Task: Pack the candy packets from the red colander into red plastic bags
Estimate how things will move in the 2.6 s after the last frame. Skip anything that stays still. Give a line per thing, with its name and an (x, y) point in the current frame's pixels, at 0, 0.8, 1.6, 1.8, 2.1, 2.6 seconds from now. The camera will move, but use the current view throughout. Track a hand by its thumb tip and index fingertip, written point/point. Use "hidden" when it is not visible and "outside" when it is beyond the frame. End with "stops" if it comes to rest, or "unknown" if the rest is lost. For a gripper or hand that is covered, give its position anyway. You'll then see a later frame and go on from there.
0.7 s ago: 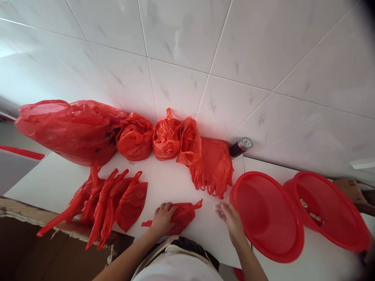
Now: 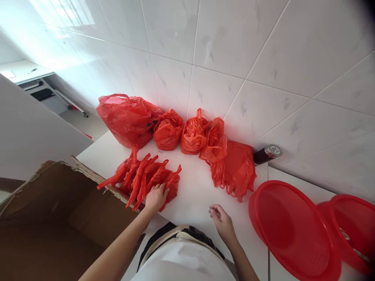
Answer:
small tied red bag: (168, 186) (171, 187) (71, 224) (82, 236) (85, 206) (79, 191)
left hand: (168, 188)/(166, 184) (170, 192)/(167, 187) (67, 228)/(65, 229) (77, 231)/(74, 233) (81, 207)/(79, 205) (99, 190)/(101, 186)
right hand: (212, 210)/(210, 211) (207, 217)/(206, 218) (196, 220)/(197, 220) (196, 219)/(197, 220) unknown

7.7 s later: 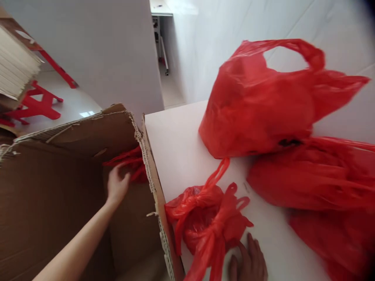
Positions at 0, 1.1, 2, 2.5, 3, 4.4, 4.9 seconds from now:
small tied red bag: (190, 207) hidden (148, 195) hidden hidden hidden hidden
small tied red bag: (205, 228) (205, 228) (210, 225) hidden hidden (142, 201) (142, 201)
small tied red bag: (230, 226) (230, 226) (230, 226) (230, 226) (230, 226) (140, 238) (142, 220)

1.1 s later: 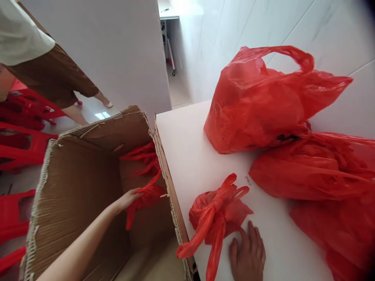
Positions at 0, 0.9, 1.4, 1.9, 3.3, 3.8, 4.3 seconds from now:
small tied red bag: (208, 211) (213, 209) hidden hidden (154, 189) (154, 189) hidden
small tied red bag: (231, 216) (231, 216) (231, 216) (231, 216) (154, 215) (156, 202) (157, 191)

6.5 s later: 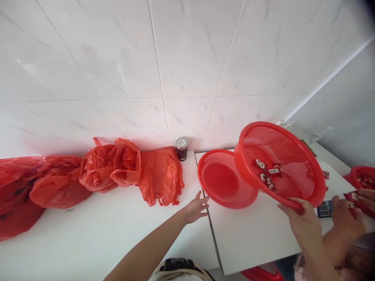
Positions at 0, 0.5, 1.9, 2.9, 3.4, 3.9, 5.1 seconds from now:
red plastic colander: (226, 180) (267, 182) stops
red plastic colander: (280, 166) (196, 196) (208, 189) stops
thin red plastic bag: hidden (151, 182) (141, 243) (155, 241) (160, 236) (148, 240) (136, 248)
handful of candy packets: (267, 176) (196, 203) (208, 199) (195, 207) (188, 212) (152, 239) (135, 250)
single red and white candy packet: (275, 169) (201, 189) (217, 189) (217, 189) (217, 189) (217, 189) hidden
left hand: (209, 198)/(204, 191) (157, 201)/(148, 193) (93, 254)/(100, 242) (149, 238)/(135, 215) (144, 235)/(130, 217) (131, 244)/(116, 225) (119, 249)/(107, 232)
right hand: (280, 202)/(288, 199) (216, 234)/(219, 228) (171, 246)/(166, 221) unknown

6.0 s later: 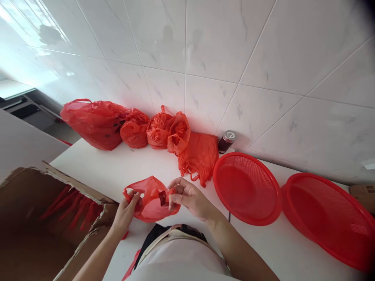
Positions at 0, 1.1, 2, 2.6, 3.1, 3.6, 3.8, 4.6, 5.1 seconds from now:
thin red plastic bag: (152, 199) (188, 207) (173, 230) (182, 205) (181, 210) (178, 206) (189, 203) (179, 210) (153, 195)
handful of candy packets: (163, 198) (175, 202) hidden hidden hidden hidden hidden hidden hidden
left hand: (142, 192)/(143, 197) (157, 190)/(162, 190) (189, 211)/(193, 213) (184, 211)/(191, 219) (174, 201)/(180, 202) (169, 202)/(175, 208) (166, 205)/(174, 212) (157, 204)/(156, 193) (144, 190)/(145, 189)
right hand: (175, 192)/(174, 187) (231, 202)/(229, 195) (180, 222)/(166, 209) (196, 196)/(188, 189) (186, 199)/(180, 190) (205, 186)/(210, 194) (213, 180)/(215, 189) (183, 221)/(187, 217) (204, 197)/(208, 200)

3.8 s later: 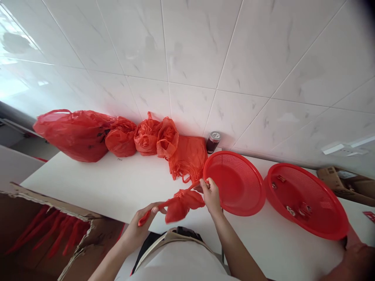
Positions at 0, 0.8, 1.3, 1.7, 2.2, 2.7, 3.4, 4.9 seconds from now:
red plastic colander: (306, 201) (306, 201) (306, 201) (306, 201) (306, 201) (306, 191) (235, 182) (238, 179)
red plastic colander: (234, 183) (234, 183) (234, 183) (234, 183) (234, 183) (236, 175) (291, 175) (291, 175)
thin red plastic bag: (182, 205) (173, 214) (145, 203) (103, 184) stops
thin red plastic bag: hidden hidden hidden hidden hidden hidden (187, 159) (191, 197)
left hand: (158, 208)/(166, 215) (148, 209)/(147, 198) (134, 197)/(136, 197) (126, 180)/(127, 177) (197, 176)/(198, 175) (209, 178)/(204, 178) (186, 167)/(188, 166) (173, 178)/(171, 185)
right hand: (201, 179)/(205, 187) (176, 222)/(180, 217) (195, 196)/(199, 198) (197, 202)/(199, 206) (269, 202)/(273, 204) (295, 206)/(298, 209) (239, 218)/(242, 216) (191, 207)/(188, 194)

